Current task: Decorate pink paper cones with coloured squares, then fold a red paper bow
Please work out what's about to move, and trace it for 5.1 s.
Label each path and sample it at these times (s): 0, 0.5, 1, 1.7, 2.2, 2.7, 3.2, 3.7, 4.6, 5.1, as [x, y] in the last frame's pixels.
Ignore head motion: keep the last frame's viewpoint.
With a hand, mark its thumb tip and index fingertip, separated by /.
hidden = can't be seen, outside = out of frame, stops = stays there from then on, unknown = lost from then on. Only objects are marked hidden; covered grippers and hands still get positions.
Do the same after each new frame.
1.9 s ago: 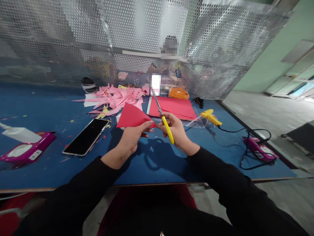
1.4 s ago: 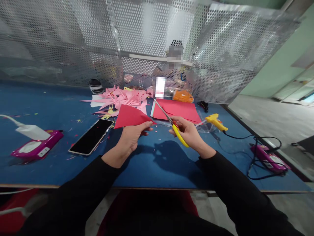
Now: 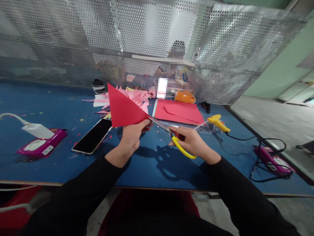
red paper triangle: [125, 110] [128, 113] [130, 114] [130, 114] [131, 114] [132, 115] [132, 115] [151, 119] [179, 133] [178, 135]
scissors with yellow and red handles: [174, 137] [173, 137] [173, 137] [172, 137] [171, 138] [172, 132] [172, 115] [175, 113] stops
left hand: [151, 118]/[147, 117] [151, 119]/[148, 119] [151, 119]/[148, 119] [151, 119]/[148, 119] [151, 119]/[149, 119] [152, 120]/[150, 120] [154, 120]/[151, 122] [166, 134]/[164, 133] [166, 127]/[166, 132] [167, 133]/[166, 131]
right hand: [168, 143]/[166, 130] [167, 143]/[166, 129] [167, 143]/[166, 129] [166, 143]/[165, 130] [165, 142]/[165, 130] [167, 135]/[167, 130] [170, 114]/[172, 110] [165, 126]/[169, 131] [178, 124]/[181, 127] [179, 127]/[179, 128]

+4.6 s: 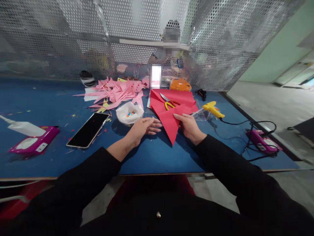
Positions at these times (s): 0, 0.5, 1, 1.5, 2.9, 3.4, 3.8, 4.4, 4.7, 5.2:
red paper triangle: [173, 122] [172, 124] [162, 127] [162, 125] [166, 120] [174, 138] [171, 139] [164, 136] stops
left hand: [159, 117]/[160, 122] [161, 122]/[160, 121] [153, 119]/[154, 123] [157, 126]/[156, 122] [152, 123]/[150, 115] [161, 145]/[173, 139] [164, 143]/[172, 140] [166, 151]/[166, 146] [159, 145]/[161, 145] [157, 139]/[153, 144]
right hand: [172, 113]/[175, 116] [173, 116]/[173, 118] [177, 109]/[175, 114] [170, 125]/[169, 125] [173, 118]/[170, 113] [170, 127]/[165, 122] [169, 128]/[166, 123] [176, 149]/[165, 143] [172, 143]/[167, 141] [170, 137]/[174, 142]

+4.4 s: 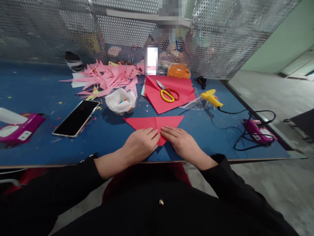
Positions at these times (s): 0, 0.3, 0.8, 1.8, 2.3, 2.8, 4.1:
left hand: [158, 140]/[159, 135] [151, 134]/[154, 135] [149, 129]/[146, 133] [150, 126]/[143, 133] [150, 126]/[143, 133] [150, 128]/[148, 127] [138, 139]/[144, 135]
right hand: [169, 138]/[158, 133] [165, 133]/[160, 131] [164, 127]/[167, 132] [166, 127]/[169, 130] [166, 127]/[169, 129] [165, 127]/[169, 130] [164, 137]/[163, 133]

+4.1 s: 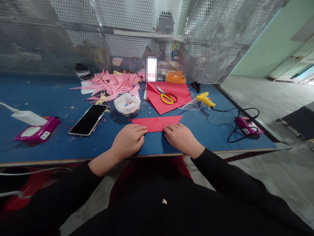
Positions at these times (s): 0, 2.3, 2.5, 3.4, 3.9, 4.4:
red paper triangle: [156, 124] [147, 89] [143, 82] [143, 87] [127, 80] [125, 80]
scissors with yellow and red handles: [165, 96] hidden [178, 88] [173, 95] [170, 98] [162, 101]
left hand: [144, 135]/[148, 133] [148, 95]/[146, 94] [142, 89]/[141, 89] [146, 93]/[142, 95] [132, 88]/[130, 89] [130, 86]/[128, 87]

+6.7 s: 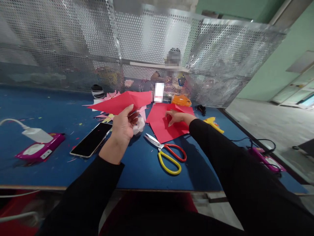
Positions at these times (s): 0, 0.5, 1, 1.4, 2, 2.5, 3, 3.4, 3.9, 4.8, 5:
red paper triangle: [124, 102] [117, 101] [120, 100] [122, 101] [128, 100] [131, 96] [131, 97] [130, 98] [128, 101] [133, 100] [131, 102]
large red paper sheet: [169, 121] [170, 121] [170, 121] [170, 121] [170, 122] [170, 118] [171, 118] [171, 114] [171, 113] [166, 111] [165, 112]
left hand: [133, 105]/[132, 106] [126, 104]/[125, 104] [129, 104]/[128, 105] [130, 105]/[129, 105] [131, 106]/[131, 106] [132, 106]/[132, 106] [134, 107]/[133, 106] [134, 107]/[133, 106] [135, 108]/[135, 107] [138, 108]/[135, 109] [138, 108]/[136, 108]
right hand: [168, 126]/[165, 119] [165, 122]/[165, 119] [167, 121]/[166, 117] [166, 121]/[165, 118] [165, 123]/[166, 125] [168, 118]/[169, 116] [173, 128]/[175, 122] [172, 126]/[172, 123] [172, 125]/[172, 121] [176, 119]/[169, 116] [175, 124]/[171, 118]

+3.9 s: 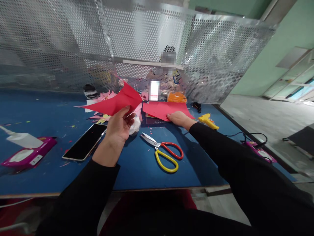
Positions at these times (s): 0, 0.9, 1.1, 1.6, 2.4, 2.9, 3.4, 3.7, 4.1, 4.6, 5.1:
red paper triangle: [121, 101] [127, 100] [125, 101] [133, 100] [137, 108] [142, 102] [148, 112] [151, 115] [153, 119] stops
scissors with yellow and red handles: [161, 150] [161, 150] [161, 150] [161, 150] [174, 148] [177, 150] [172, 154] [174, 156] [174, 156] [173, 157] [172, 159]
left hand: [129, 107]/[129, 107] [132, 108]/[129, 108] [132, 108]/[130, 108] [134, 108]/[132, 108] [145, 114]/[143, 114] [147, 109]/[144, 111] [151, 117]/[150, 119] [155, 123]/[153, 124] [157, 127]/[156, 126] stops
right hand: [169, 124]/[168, 119] [172, 117]/[166, 115] [171, 122]/[168, 116] [170, 112]/[170, 109] [175, 158]/[170, 141] [171, 164]/[171, 146] [164, 164]/[164, 148] [166, 166]/[164, 150] [166, 166]/[162, 151] stops

